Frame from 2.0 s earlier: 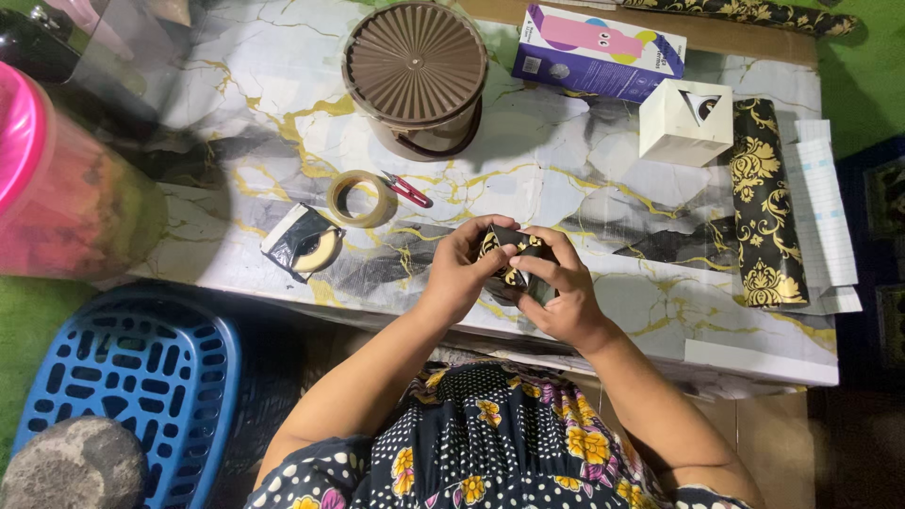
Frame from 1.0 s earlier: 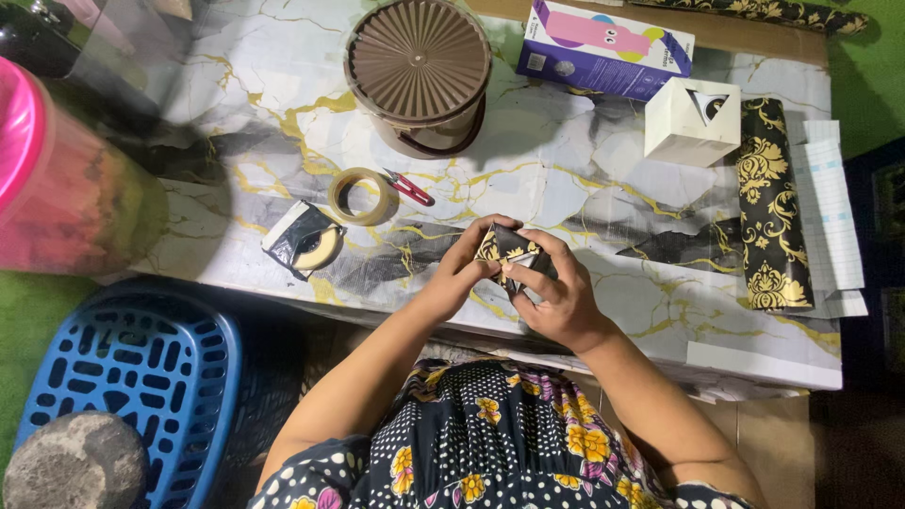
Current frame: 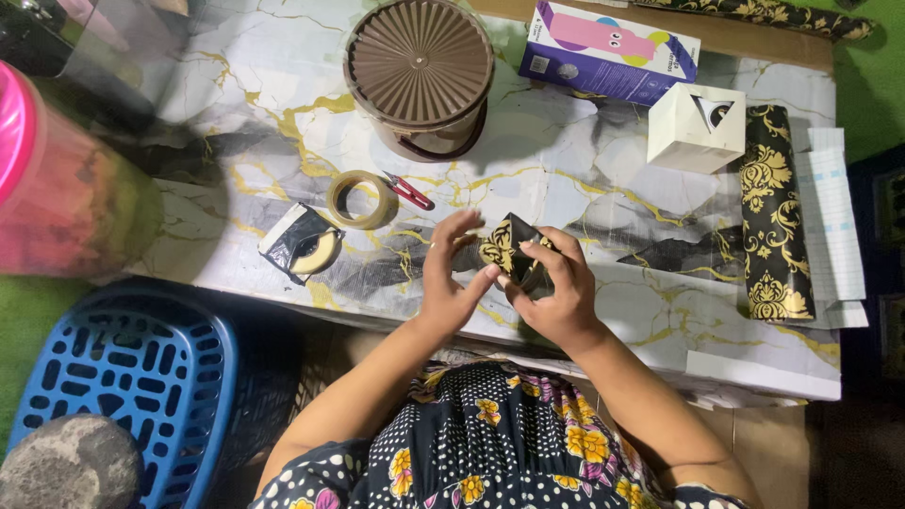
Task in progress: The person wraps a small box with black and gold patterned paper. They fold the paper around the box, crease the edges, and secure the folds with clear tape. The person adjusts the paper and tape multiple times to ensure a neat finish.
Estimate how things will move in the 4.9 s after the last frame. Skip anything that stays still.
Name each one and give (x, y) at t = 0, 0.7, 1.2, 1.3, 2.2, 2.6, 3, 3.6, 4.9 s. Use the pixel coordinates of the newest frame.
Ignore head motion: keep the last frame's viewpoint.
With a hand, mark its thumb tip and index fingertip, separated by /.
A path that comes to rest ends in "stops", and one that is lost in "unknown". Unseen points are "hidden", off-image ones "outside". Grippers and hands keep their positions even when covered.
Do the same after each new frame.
small box wrapped in black and gold paper: (515, 253) (506, 242) (491, 257) (490, 258) (461, 279) (436, 256) (428, 246) (430, 243) (456, 252)
left hand: (496, 267)/(470, 212) (511, 270)/(477, 213) (480, 271)/(489, 223) (476, 301)/(484, 221) (460, 294)/(458, 244) (444, 275)/(419, 237) (438, 265)/(410, 228) (440, 266)/(411, 228) (461, 281)/(445, 244)
right hand: (505, 276)/(529, 245) (495, 270)/(523, 227) (495, 287)/(497, 251) (501, 289)/(495, 243) (487, 277)/(474, 237) (463, 152)/(460, 140) (464, 132)/(463, 132) (456, 128)/(457, 126) (470, 240)/(476, 240)

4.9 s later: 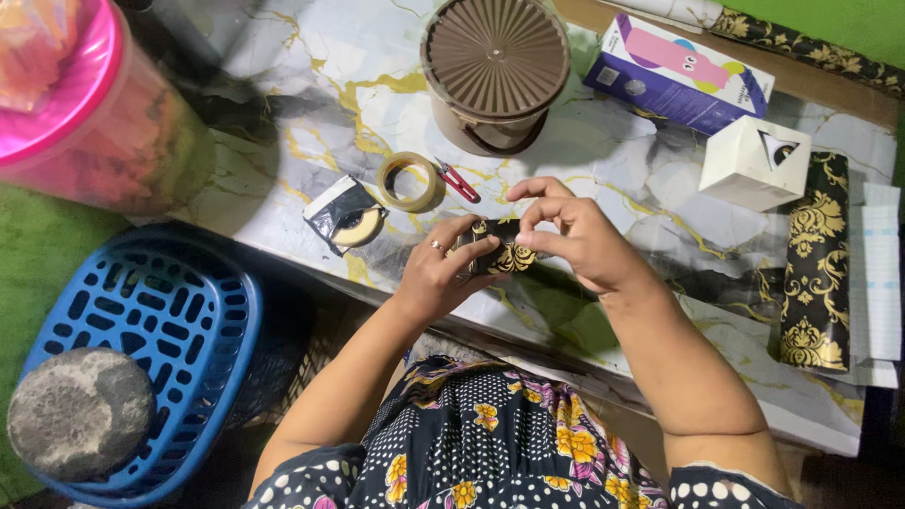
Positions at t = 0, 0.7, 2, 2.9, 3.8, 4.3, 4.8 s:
small box wrapped in black and gold paper: (502, 249) (507, 254) (512, 254) (520, 276) (521, 264) (519, 271) (525, 272)
left hand: (501, 279)/(494, 240) (510, 284)/(503, 246) (515, 287)/(502, 246) (510, 290)/(505, 229) (516, 294)/(513, 242) (518, 301)/(517, 257) (509, 306)/(525, 286)
right hand: (521, 240)/(527, 240) (517, 257)/(529, 253) (533, 252)/(535, 228) (544, 296)/(518, 223) (530, 279)/(549, 265) (525, 273)/(547, 267) (528, 271)/(534, 245)

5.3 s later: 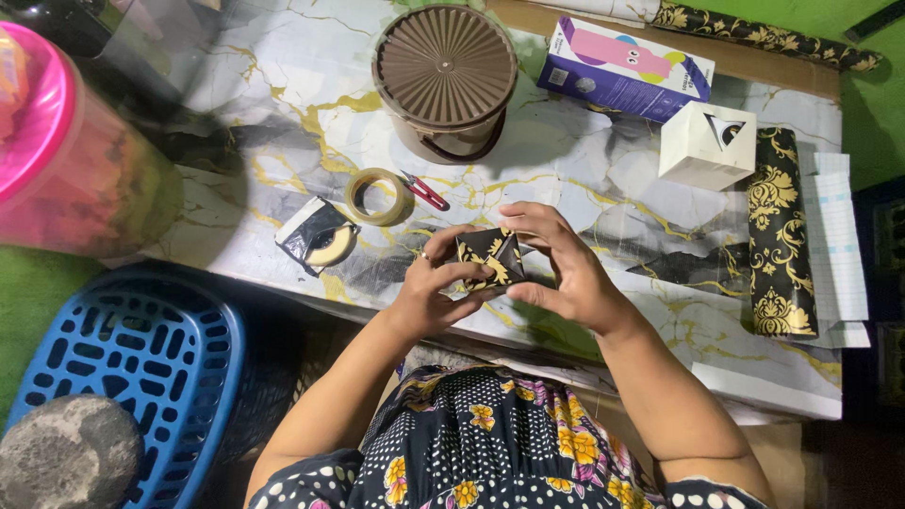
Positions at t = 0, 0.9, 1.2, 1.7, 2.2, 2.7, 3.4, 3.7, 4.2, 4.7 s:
small box wrapped in black and gold paper: (489, 262) (484, 247) (479, 247) (484, 239) (485, 220) (479, 205) (470, 205) (466, 206) (469, 201) (480, 217)
left hand: (489, 297)/(488, 270) (477, 272)/(473, 208) (462, 264)/(473, 216) (479, 260)/(456, 212) (488, 241)/(475, 217) (471, 220)/(459, 203) (459, 214)/(446, 199) (458, 214)/(445, 199) (467, 231)/(456, 206) (480, 248)/(474, 221)
right hand: (510, 293)/(506, 233) (487, 282)/(489, 253) (477, 282)/(481, 250) (479, 266)/(490, 237) (487, 248)/(488, 219) (493, 231)/(482, 203) (513, 69)/(510, 75) (515, 70)/(515, 74) (513, 139)/(514, 140) (500, 218)/(503, 217)

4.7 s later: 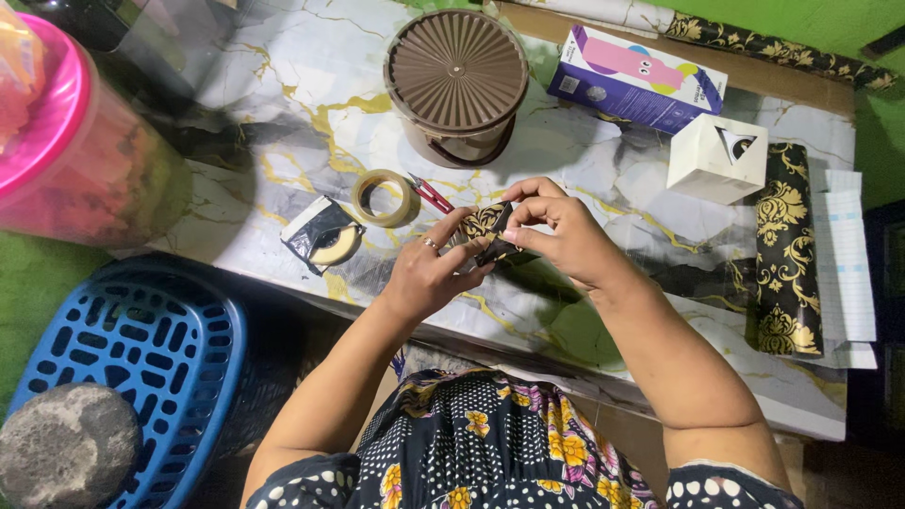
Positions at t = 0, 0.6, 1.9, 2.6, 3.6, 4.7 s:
small box wrapped in black and gold paper: (489, 235) (486, 240) (496, 245) (495, 252) (501, 245) (543, 239)
left hand: (487, 266)/(483, 240) (490, 271)/(486, 244) (494, 278)/(496, 248) (490, 280)/(484, 251) (476, 263)/(454, 226) (497, 303)/(481, 252)
right hand: (508, 237)/(512, 236) (499, 240)/(507, 238) (501, 244)/(511, 215) (519, 260)/(511, 226) (557, 258)/(577, 236) (523, 272)/(548, 232)

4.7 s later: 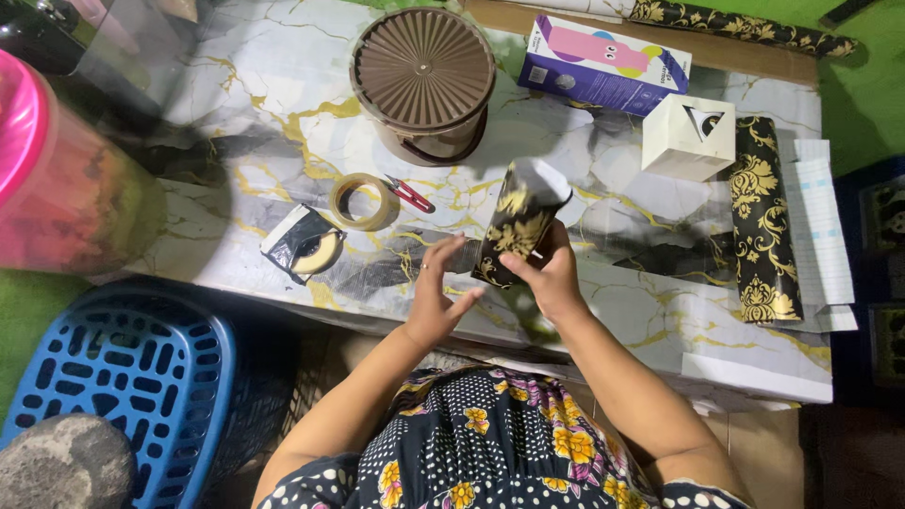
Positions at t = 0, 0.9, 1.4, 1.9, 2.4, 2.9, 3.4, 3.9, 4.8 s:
small box wrapped in black and gold paper: (520, 223) (505, 259) (498, 257) (504, 260) (511, 257) (506, 256) (493, 254) (489, 251) (486, 249)
left hand: (480, 292)/(460, 241) (502, 287)/(494, 232) (502, 282)/(496, 237) (497, 270)/(502, 238) (493, 275)/(502, 256) (489, 278)/(498, 266) (481, 287)/(478, 207) (488, 274)/(482, 235) (475, 246)/(476, 217)
right hand: (504, 258)/(526, 216) (512, 297)/(521, 250) (501, 268)/(512, 260) (531, 295)/(523, 258) (551, 273)/(536, 266) (538, 273)/(535, 267) (523, 268)/(523, 260) (505, 265)/(524, 250) (490, 249)/(501, 227)

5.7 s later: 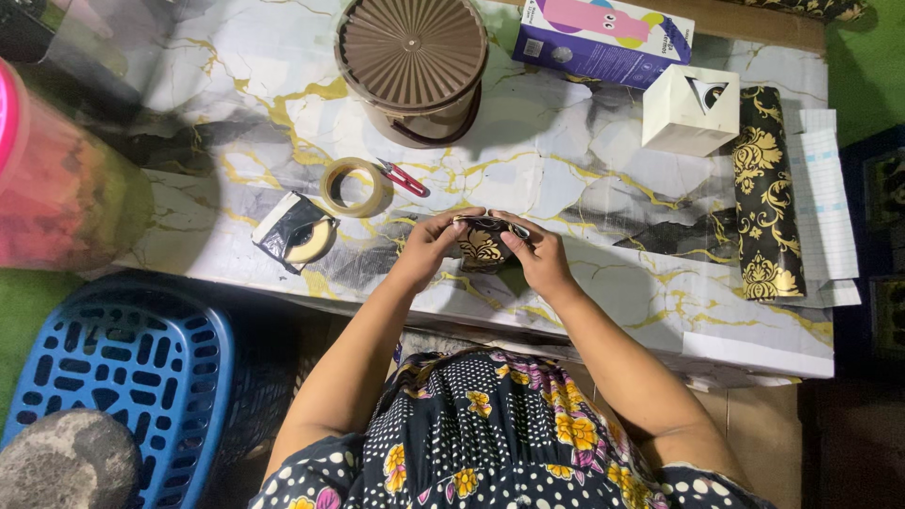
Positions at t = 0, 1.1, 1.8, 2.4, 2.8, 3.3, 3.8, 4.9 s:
left hand: (464, 226)/(480, 214) (462, 237)/(462, 225) (451, 228)/(462, 221) (485, 282)/(486, 194) (491, 265)/(483, 224) (484, 256)/(492, 237) (468, 238)/(467, 230) (479, 234)/(478, 210)
right hand: (504, 235)/(497, 216) (500, 252)/(497, 230) (497, 253)/(507, 238) (514, 253)/(506, 229) (506, 252)/(501, 231) (517, 256)/(509, 231) (510, 259)/(510, 230) (500, 245)/(527, 199)

